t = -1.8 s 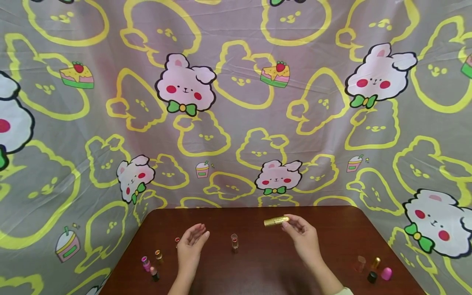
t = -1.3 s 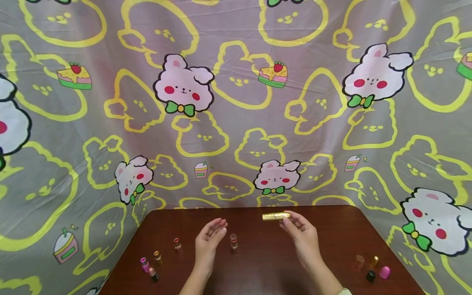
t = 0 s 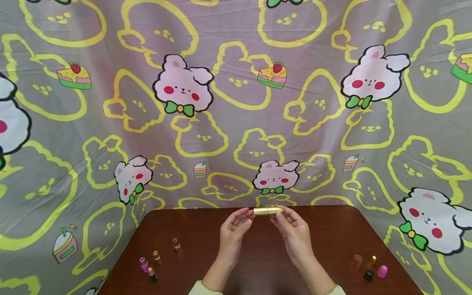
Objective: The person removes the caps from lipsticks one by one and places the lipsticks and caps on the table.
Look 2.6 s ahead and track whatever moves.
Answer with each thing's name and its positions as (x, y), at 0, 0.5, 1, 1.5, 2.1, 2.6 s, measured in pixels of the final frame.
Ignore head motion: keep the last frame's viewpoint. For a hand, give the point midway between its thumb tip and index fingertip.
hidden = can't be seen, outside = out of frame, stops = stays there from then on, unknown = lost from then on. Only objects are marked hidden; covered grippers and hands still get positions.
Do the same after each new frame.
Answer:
gold lipstick tube: (260, 211) (261, 211) (259, 215) (259, 217) (241, 217) (230, 224)
gold lipstick cap: (275, 211) (275, 211) (273, 213) (273, 215) (287, 213) (307, 219)
left hand: (249, 216) (257, 214) (259, 216) (257, 218) (239, 218) (226, 226)
right hand: (275, 211) (275, 211) (274, 213) (275, 214) (289, 213) (308, 220)

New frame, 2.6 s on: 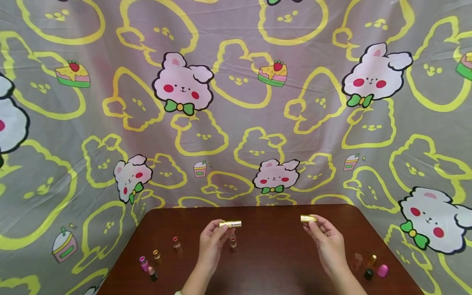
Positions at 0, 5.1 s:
gold lipstick tube: (230, 224) (177, 254)
left hand: (226, 226) (179, 255)

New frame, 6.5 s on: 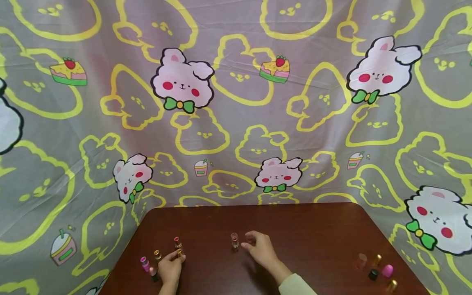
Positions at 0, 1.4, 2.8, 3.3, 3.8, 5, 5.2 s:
silver lipstick tube: (235, 243) (239, 244) (261, 227) (263, 218) (263, 213) (263, 203) (261, 203)
clear lipstick cap: (235, 237) (239, 237) (266, 222) (272, 213) (275, 209) (276, 202) (275, 202)
left hand: (181, 256) (180, 255) (178, 239) (193, 228) (213, 218) (247, 206) (249, 205)
right hand: (243, 242) (238, 241) (264, 223) (273, 214) (277, 210) (278, 201) (276, 202)

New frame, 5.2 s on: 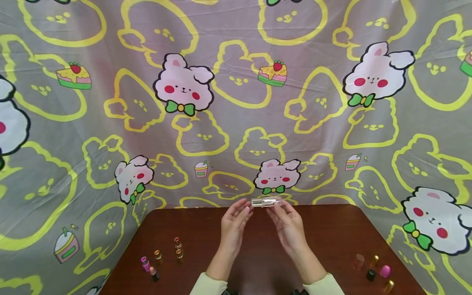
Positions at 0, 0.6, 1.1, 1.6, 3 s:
silver lipstick tube: (259, 202) (257, 202) (257, 204) (257, 206) (233, 208)
clear lipstick cap: (272, 202) (271, 201) (271, 203) (270, 204) (295, 207)
left hand: (248, 204) (253, 203) (254, 204) (253, 206) (225, 210)
right hand: (274, 201) (272, 201) (272, 202) (271, 204) (296, 207)

